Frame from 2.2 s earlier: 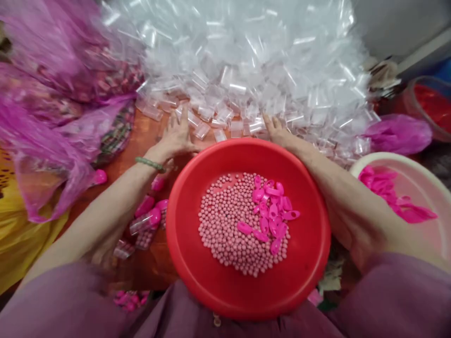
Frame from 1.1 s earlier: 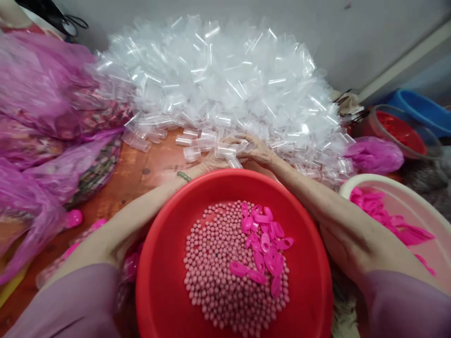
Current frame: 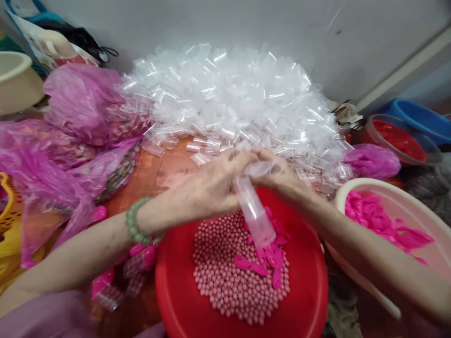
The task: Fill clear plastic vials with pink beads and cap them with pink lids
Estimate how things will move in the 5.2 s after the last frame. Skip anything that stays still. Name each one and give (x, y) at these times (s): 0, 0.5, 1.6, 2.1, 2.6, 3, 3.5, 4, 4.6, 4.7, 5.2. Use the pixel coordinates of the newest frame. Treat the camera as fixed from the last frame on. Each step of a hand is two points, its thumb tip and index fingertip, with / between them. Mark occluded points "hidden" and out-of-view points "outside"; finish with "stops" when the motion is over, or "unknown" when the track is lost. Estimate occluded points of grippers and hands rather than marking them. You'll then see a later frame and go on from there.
bunch of clear plastic vials: (252, 188) (231, 224) (227, 229) (227, 229) (227, 229) hidden hidden hidden hidden hidden hidden
bunch of clear plastic vials: hidden hidden (223, 152) (218, 141) (216, 206) (223, 219) (221, 234) (214, 231) stops
clear plastic vial: hidden hidden hidden hidden hidden hidden (199, 271) (209, 248) (212, 261) (212, 263) (214, 275)
left hand: (253, 191)/(268, 164) (230, 220)/(225, 215) (217, 163)/(221, 147) (225, 147)/(222, 134) (232, 208)/(229, 189) (223, 212)/(231, 195) (208, 218)/(227, 206) (212, 217)/(220, 209) (210, 214)/(219, 212) stops
right hand: (244, 176)/(240, 154) (234, 213)/(232, 191) unknown

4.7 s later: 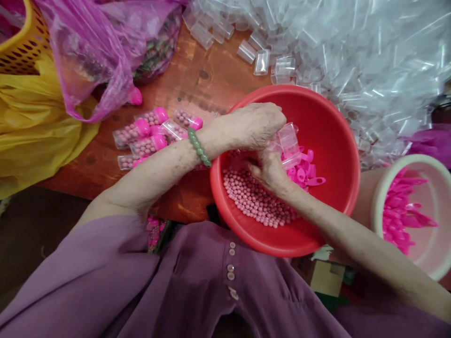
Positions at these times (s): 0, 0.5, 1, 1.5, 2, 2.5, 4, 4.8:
clear plastic vial: (248, 180) (248, 189) (269, 187) (269, 172) (282, 182) (273, 177) (272, 175) (285, 183)
left hand: (265, 133)/(270, 137) (264, 132)/(269, 136) (278, 210)/(281, 187) (289, 183)/(289, 173) (287, 192)/(282, 182) (279, 187)/(279, 182) (288, 189)/(288, 180) (302, 200)/(315, 180)
right hand: (244, 162)/(237, 161) (240, 198)/(253, 202) (253, 175)/(262, 181) (271, 202)/(263, 201) (304, 213)/(302, 183) (275, 201)/(290, 181) (275, 192)/(272, 195) (334, 182)/(340, 155)

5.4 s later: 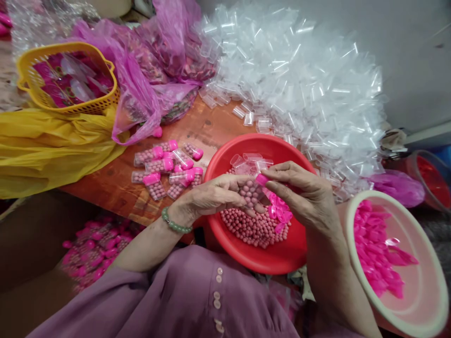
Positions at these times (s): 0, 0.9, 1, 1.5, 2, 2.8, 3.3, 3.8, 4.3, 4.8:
clear plastic vial: (251, 192) (252, 196) (253, 197) (253, 191) (248, 186) (244, 183) (248, 185) (249, 187) (250, 189) (260, 178)
pink plastic lid: (261, 179) (258, 184) (261, 188) (277, 181) (254, 178) (251, 173) (256, 178) (253, 177) (251, 176) (262, 160)
left hand: (251, 206)/(275, 189) (257, 205)/(267, 197) (258, 206)/(266, 200) (257, 202)/(272, 191) (260, 194)/(270, 189) (255, 168)/(259, 175) (261, 184)/(266, 184) (257, 181)/(262, 186) (258, 182)/(257, 187) (267, 165)/(265, 177)
right hand: (266, 185)/(262, 173) (265, 188)/(256, 187) (270, 192)/(258, 192) (281, 187)/(275, 180) (260, 182)/(255, 176) (262, 184)/(266, 161) (243, 196)/(254, 155) (237, 193)/(249, 157) (238, 192)/(243, 160) (244, 179)/(255, 155)

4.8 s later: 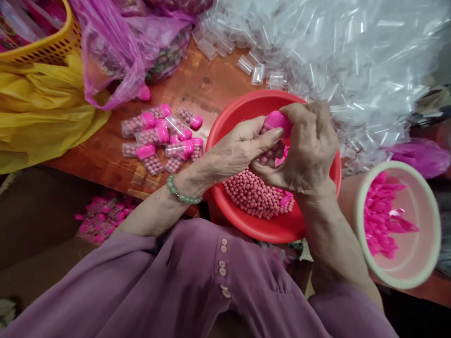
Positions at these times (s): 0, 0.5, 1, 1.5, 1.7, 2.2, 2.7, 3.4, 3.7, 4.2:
clear plastic vial: (271, 146) (200, 113) (174, 130) stops
pink plastic lid: (277, 122) (204, 96) (177, 123) (184, 135) (187, 139) stops
clear plastic vial: hidden (226, 155) (227, 155) (230, 156) (226, 157) hidden hidden (251, 181) (259, 175) (264, 170)
left hand: (287, 125)/(283, 142) (219, 106)/(217, 97) (191, 124)/(184, 103) (207, 150)/(204, 129) (220, 172)/(212, 136) (217, 165)/(213, 127) (220, 165)/(215, 132) (253, 197)/(264, 158) (267, 187)/(270, 159) (265, 178)/(263, 147)
right hand: (253, 146)/(269, 114) (243, 156)/(238, 137) (222, 163)/(223, 146) (231, 161)/(226, 151) (227, 157)/(226, 158) (230, 158)/(230, 161) (240, 191)/(232, 201) (252, 195)/(239, 181) (265, 189)/(248, 173) (278, 181)/(277, 176)

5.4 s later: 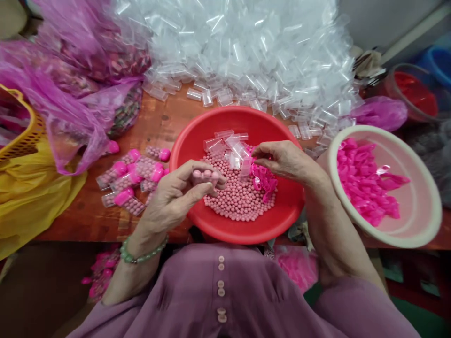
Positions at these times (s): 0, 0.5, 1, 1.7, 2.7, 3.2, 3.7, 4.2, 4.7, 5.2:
clear plastic vial: (207, 177) (196, 164) (181, 162) (191, 163) (172, 155) (164, 152) (160, 145) (186, 150) stops
pink plastic lid: hidden hidden (248, 169) (226, 140) (210, 157) (210, 157) (227, 126) (217, 140) (216, 150) (228, 139)
left hand: (217, 179)/(218, 173) (212, 170)/(209, 163) (210, 174)/(212, 158) (197, 151)/(220, 154) (213, 160)/(202, 149) (209, 156)/(203, 152) (204, 153)/(210, 147) (216, 157)/(222, 158) (221, 157)/(223, 159) (217, 156)/(220, 156)
right hand: (255, 162)/(250, 162) (262, 180)/(249, 182) (247, 171)/(244, 170) (225, 136)/(223, 130) (218, 154)/(214, 152) (213, 162)/(216, 145) (228, 126)/(222, 111) (218, 146)/(211, 133) (221, 154)/(206, 145) (232, 144)/(221, 130)

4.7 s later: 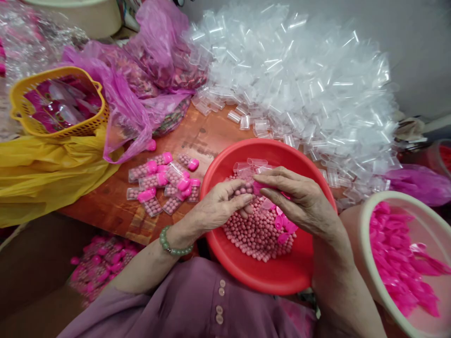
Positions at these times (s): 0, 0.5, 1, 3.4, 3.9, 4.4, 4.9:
clear plastic vial: (244, 192) (243, 188) (242, 188) (199, 216) (163, 187) (149, 175) (149, 175)
pink plastic lid: (259, 186) (274, 179) (274, 169) (255, 215) hidden hidden hidden
clear plastic vial: hidden hidden hidden hidden (265, 180) (229, 189) (230, 195)
left hand: (264, 196)/(261, 194) (258, 191)/(259, 191) (260, 194)/(260, 187) (249, 168)/(265, 200) (174, 147)/(180, 158) (210, 186)/(213, 169) (212, 192)/(217, 170)
right hand: (262, 190)/(250, 178) (276, 184)/(270, 169) (276, 175)/(278, 157) (230, 218)/(240, 179) (261, 187)/(260, 166) (231, 199)/(226, 188) (235, 204)/(233, 192)

